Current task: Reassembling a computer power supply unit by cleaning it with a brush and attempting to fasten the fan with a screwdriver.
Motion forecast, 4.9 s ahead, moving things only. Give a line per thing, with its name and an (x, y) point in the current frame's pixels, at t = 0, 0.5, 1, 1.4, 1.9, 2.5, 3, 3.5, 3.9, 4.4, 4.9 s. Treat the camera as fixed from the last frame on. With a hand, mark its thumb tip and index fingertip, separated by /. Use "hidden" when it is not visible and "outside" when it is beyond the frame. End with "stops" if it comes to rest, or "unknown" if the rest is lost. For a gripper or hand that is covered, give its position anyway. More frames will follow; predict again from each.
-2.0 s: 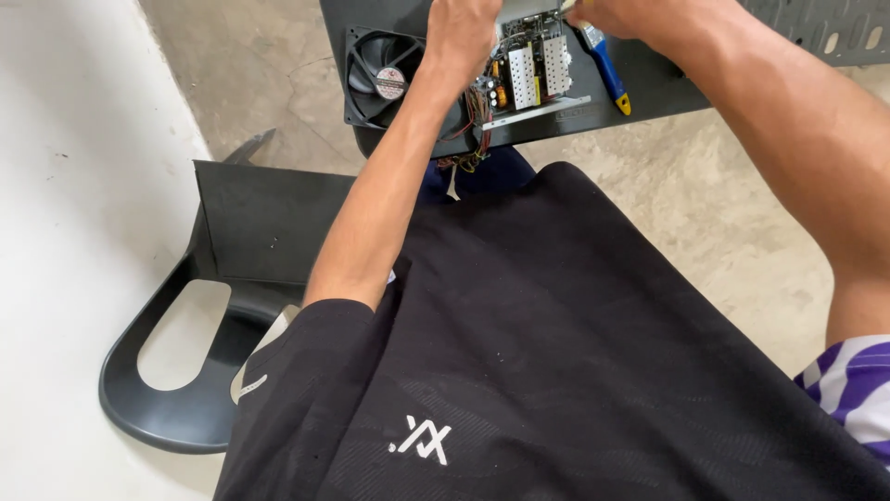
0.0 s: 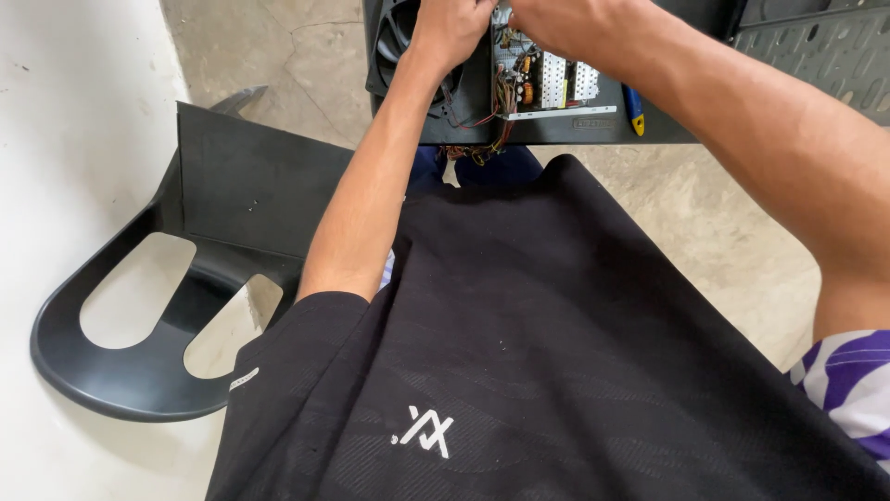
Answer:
yellow-handled screwdriver: hidden hidden hidden (642, 50) (707, 56) (675, 65) (684, 80) (639, 92) (580, 87) (543, 90) (525, 94)

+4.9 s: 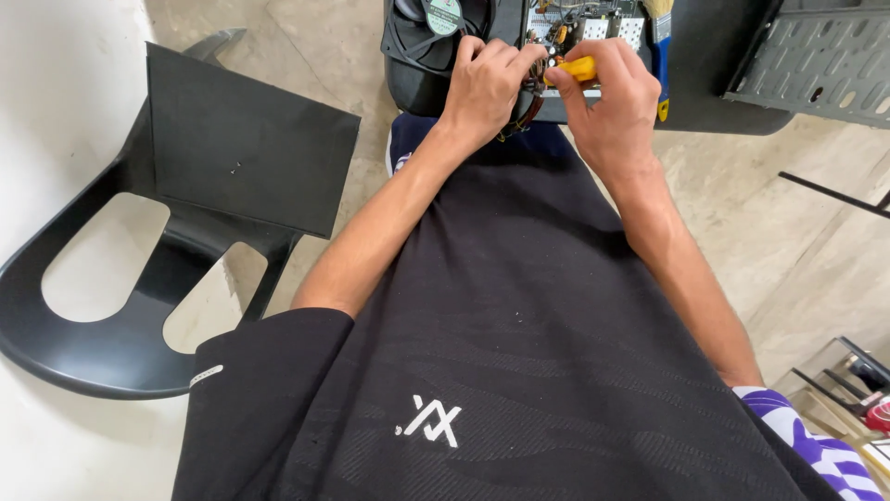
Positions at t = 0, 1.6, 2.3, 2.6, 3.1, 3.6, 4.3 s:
yellow-handled screwdriver: (567, 71) (579, 88) (599, 107) (635, 147) (644, 122) (581, 87) (553, 86)
right hand: (549, 66)/(571, 62) (587, 83)/(598, 82) (630, 106)/(631, 98) (674, 147)/(673, 132) (674, 112)/(679, 103) (559, 81)/(585, 80) (533, 82)/(556, 76)

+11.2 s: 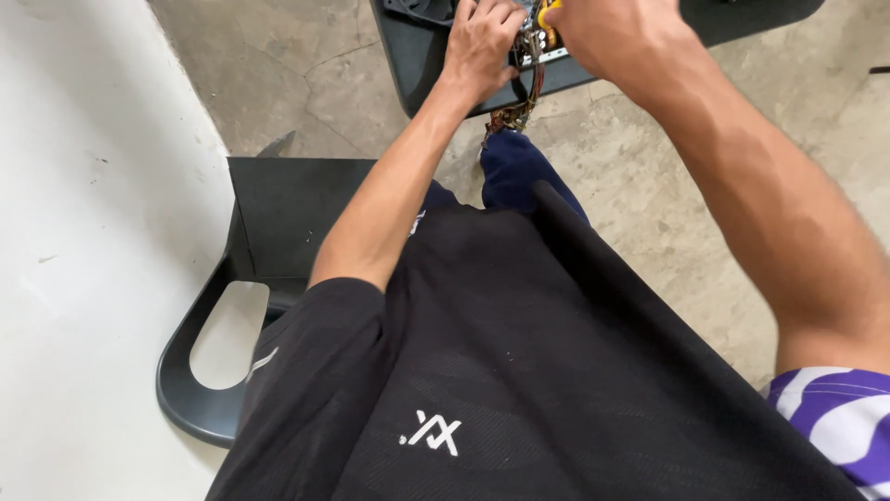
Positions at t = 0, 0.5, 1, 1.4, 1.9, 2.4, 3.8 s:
yellow-handled screwdriver: (548, 17) (686, 44) (686, 16) outside (735, 24) (709, 45) outside
left hand: (513, 66)/(522, 13) outside unknown
right hand: (539, 21)/(571, 26) (711, 55)/(703, 60) (710, 18)/(700, 19) outside (777, 30)/(758, 21) (747, 48)/(732, 47) outside

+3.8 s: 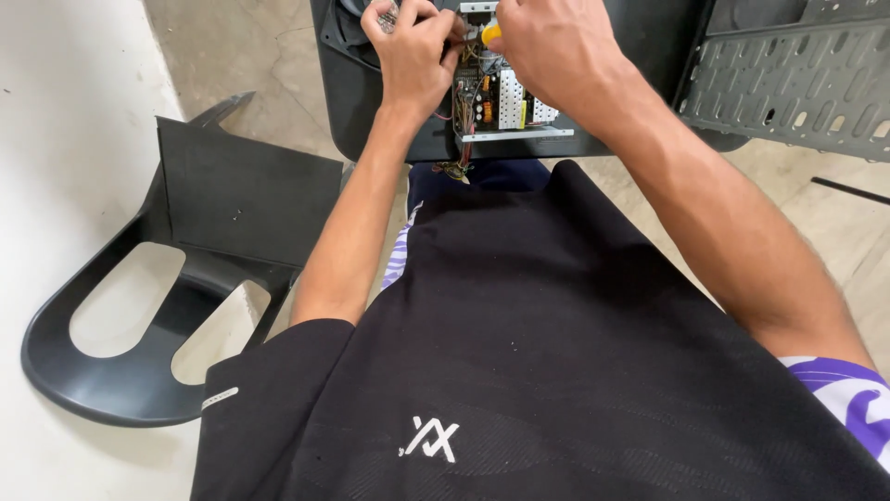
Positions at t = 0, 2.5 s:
left hand: (454, 33)/(454, 37) (480, 53)/(476, 28)

